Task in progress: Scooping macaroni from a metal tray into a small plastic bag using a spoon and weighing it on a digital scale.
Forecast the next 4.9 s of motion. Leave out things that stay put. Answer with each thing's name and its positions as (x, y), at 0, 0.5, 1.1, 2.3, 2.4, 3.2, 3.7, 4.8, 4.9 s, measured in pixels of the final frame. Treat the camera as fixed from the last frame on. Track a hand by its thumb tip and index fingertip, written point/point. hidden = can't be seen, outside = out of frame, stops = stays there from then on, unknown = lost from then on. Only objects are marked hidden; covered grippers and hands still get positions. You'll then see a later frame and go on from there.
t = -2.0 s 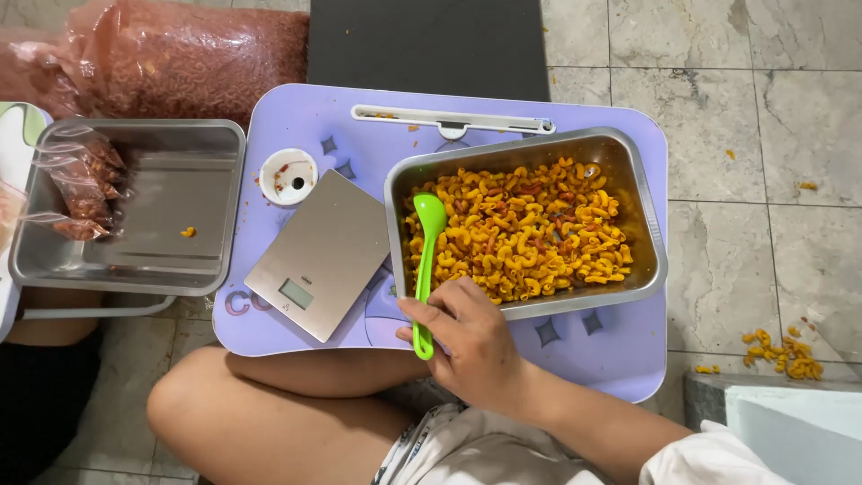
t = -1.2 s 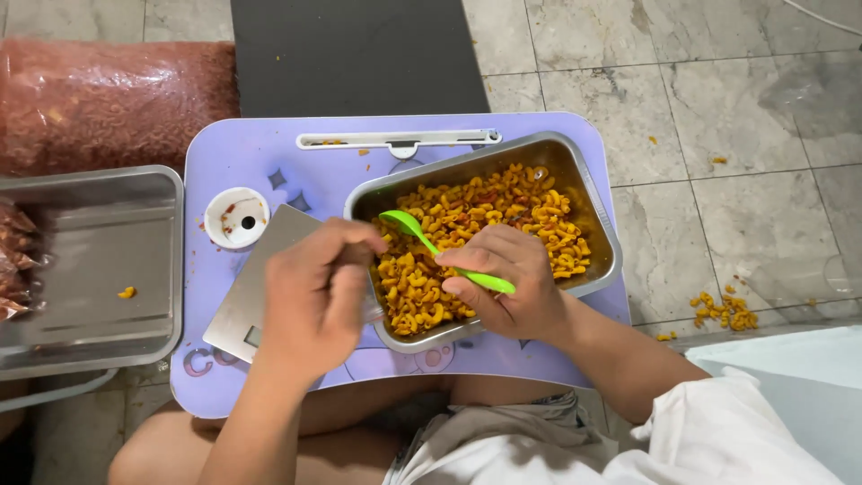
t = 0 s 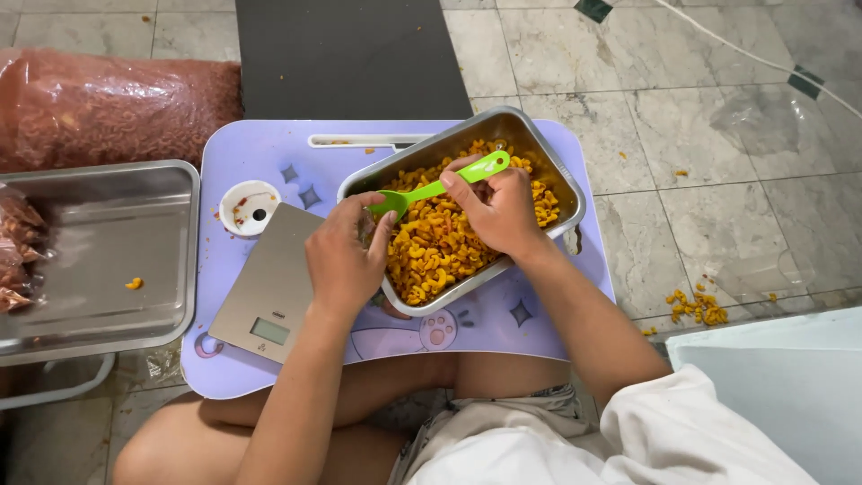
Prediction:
green plastic spoon: (436, 189) (478, 177) (442, 201) (446, 197) (442, 198) (430, 211) (430, 208) (465, 178) (479, 185)
small clear plastic bag: (373, 229) (355, 228) (381, 215) (375, 216) (373, 211) (422, 229) (430, 225) (342, 215) (353, 211)
left hand: (390, 216)/(379, 202) (333, 195)/(333, 175) (369, 206)/(359, 182) (409, 225)/(346, 163) (405, 226)/(344, 165) (450, 259)/(426, 186) (449, 253)/(436, 192) (379, 219)/(318, 159) (389, 225)/(334, 162)
right hand: (443, 174)/(445, 184) (502, 171)/(483, 168) (458, 204)/(449, 200) (450, 199)/(458, 185) (446, 205)/(452, 187) (435, 221)/(433, 226) (429, 223)/(433, 217) (486, 173)/(482, 176) (494, 173)/(489, 179)

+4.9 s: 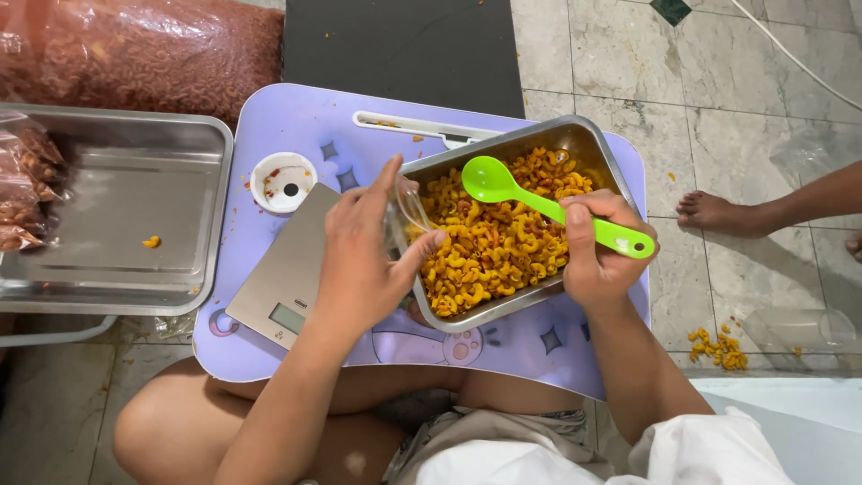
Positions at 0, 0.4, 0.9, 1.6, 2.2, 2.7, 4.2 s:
green plastic spoon: (552, 209) (516, 205) (506, 161) (521, 179) (495, 218) (507, 181) (502, 176)
small clear plastic bag: (407, 216) (421, 216) (395, 208) (403, 210) (401, 204) (366, 192) (392, 202)
metal tray of macaroni: (515, 221) (515, 221) (490, 181) stops
left hand: (443, 236)/(395, 158) (452, 238)/(416, 163) (436, 225)/(384, 153) (434, 224)/(389, 153) (434, 223)/(386, 154) (409, 205)/(342, 144) (427, 214)/(370, 159)
right hand: (574, 201)/(564, 204) (531, 196)/(520, 198) (523, 148)/(513, 152) (543, 167)/(527, 176) (536, 243)/(521, 232) (516, 179)/(506, 186) (532, 165)/(514, 171)

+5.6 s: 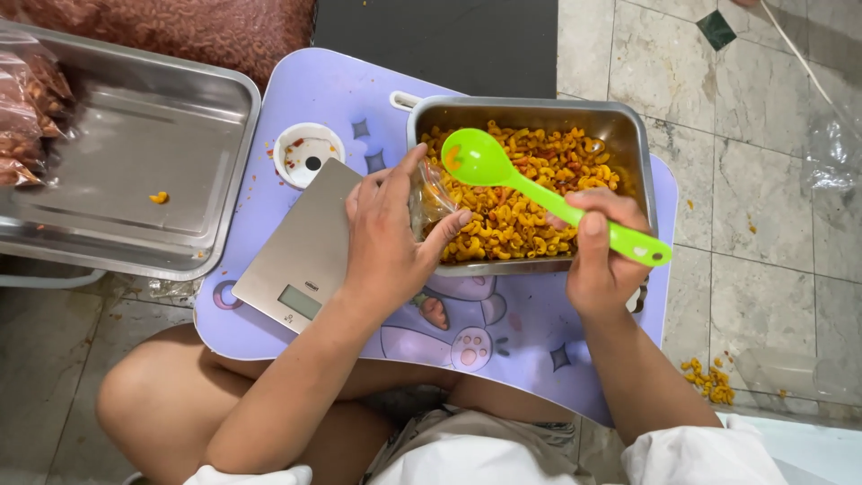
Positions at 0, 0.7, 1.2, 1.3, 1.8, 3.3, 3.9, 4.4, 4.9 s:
green plastic spoon: (550, 199) (532, 199) (551, 207) (534, 222) (530, 200) (536, 201) (536, 214) (557, 199) (509, 175)
small clear plastic bag: (432, 197) (424, 201) (429, 199) (430, 199) (411, 191) (485, 240) (508, 243) (503, 229) (462, 212)
left hand: (466, 216)/(418, 147) (468, 222)/(421, 147) (468, 216)/(419, 148) (468, 215)/(421, 148) (454, 216)/(399, 136) (513, 275)/(496, 193) (526, 285)/(527, 243) (444, 245)/(461, 249) (482, 275)/(450, 189)
right hand: (593, 212)/(567, 201) (547, 197)/(534, 189) (597, 232)/(576, 211) (575, 252)/(558, 228) (543, 202)/(530, 191) (547, 234)/(541, 218) (518, 244)/(546, 250) (533, 223)/(552, 234) (490, 205)/(514, 216)

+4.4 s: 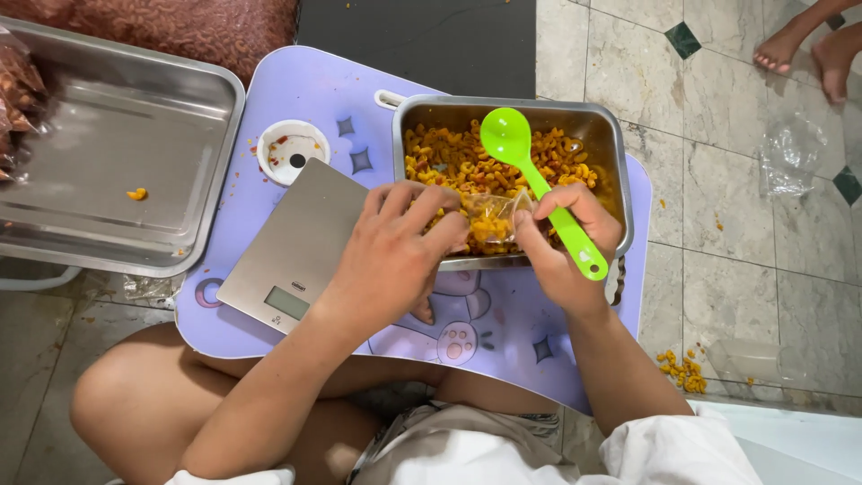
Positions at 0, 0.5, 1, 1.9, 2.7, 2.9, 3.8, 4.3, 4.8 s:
green plastic spoon: (541, 190) (496, 166) (465, 170) (421, 194) (445, 219) (420, 227) (437, 205) (502, 208) (442, 201)
small clear plastic bag: (490, 220) (451, 202) (429, 205) (414, 233) (415, 262) (406, 260) (419, 246) (454, 244) hidden
left hand: (434, 236)/(451, 238) (471, 262)/(440, 178) (458, 254)/(416, 152) (440, 259)/(413, 159) (432, 258)/(419, 164) (401, 248)/(413, 162) (428, 258)/(437, 195) (474, 274)/(467, 197) (415, 235)/(435, 191)
right hand: (519, 214)/(537, 224) (478, 195)/(501, 206) (448, 205)/(466, 208) (427, 220)/(429, 231) (425, 265)/(438, 271) (403, 266)/(412, 282) (418, 255)/(427, 270) (463, 252)/(475, 258) (418, 237)/(403, 247)

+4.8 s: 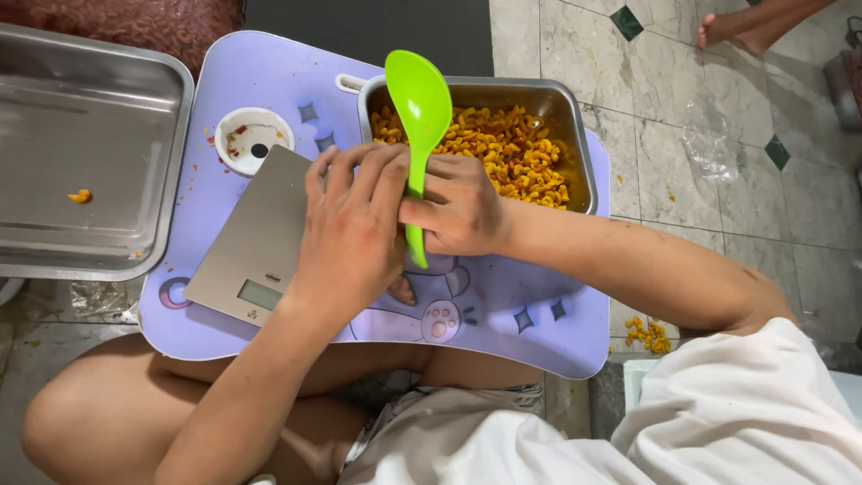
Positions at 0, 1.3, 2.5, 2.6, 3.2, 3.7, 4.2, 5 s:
green plastic spoon: (418, 168) (474, 214) (561, 174) (554, 174) (521, 147) (485, 155) (497, 158) (494, 153)
small clear plastic bag: hidden (430, 219) (377, 155) (374, 157) (358, 150) (367, 153) (374, 159) (364, 157)
left hand: (391, 208)/(409, 159) (429, 243)/(451, 162) (421, 176)/(373, 106) (417, 171)/(367, 104) (403, 163)/(347, 100) (408, 167)/(356, 106) (409, 173)/(367, 113) (404, 166)/(355, 107)
right hand: (397, 206)/(380, 219) (434, 217)/(441, 226) (536, 158)/(523, 140) (525, 168)/(514, 147) (538, 146)/(510, 142) (504, 148)/(484, 145) (531, 186)/(519, 165) (516, 150)/(505, 144)

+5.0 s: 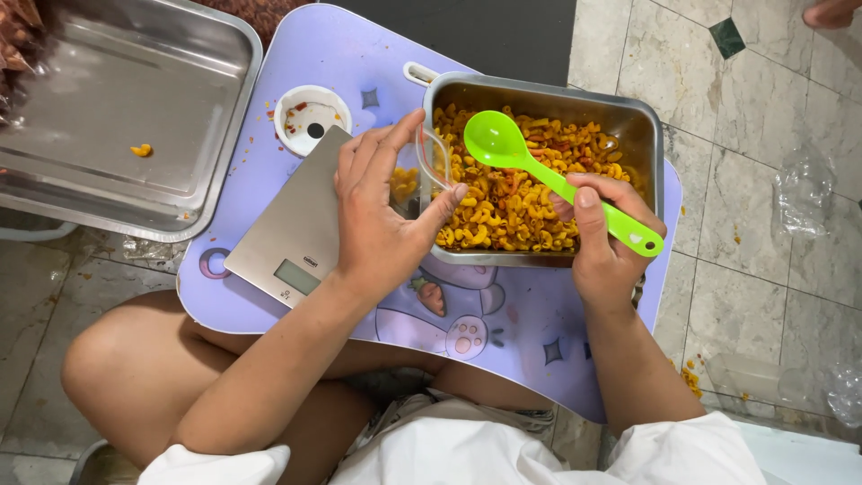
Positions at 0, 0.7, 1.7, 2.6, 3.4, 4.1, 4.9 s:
green plastic spoon: (560, 186) (533, 186) (535, 202) (548, 191) (533, 190) (561, 187) (546, 191)
right hand: (587, 188)/(574, 177) (546, 196)/(540, 178) (543, 206)/(537, 192) (572, 190)/(555, 182) (541, 200)/(532, 184) (585, 217)/(571, 188) (558, 195)/(545, 183)

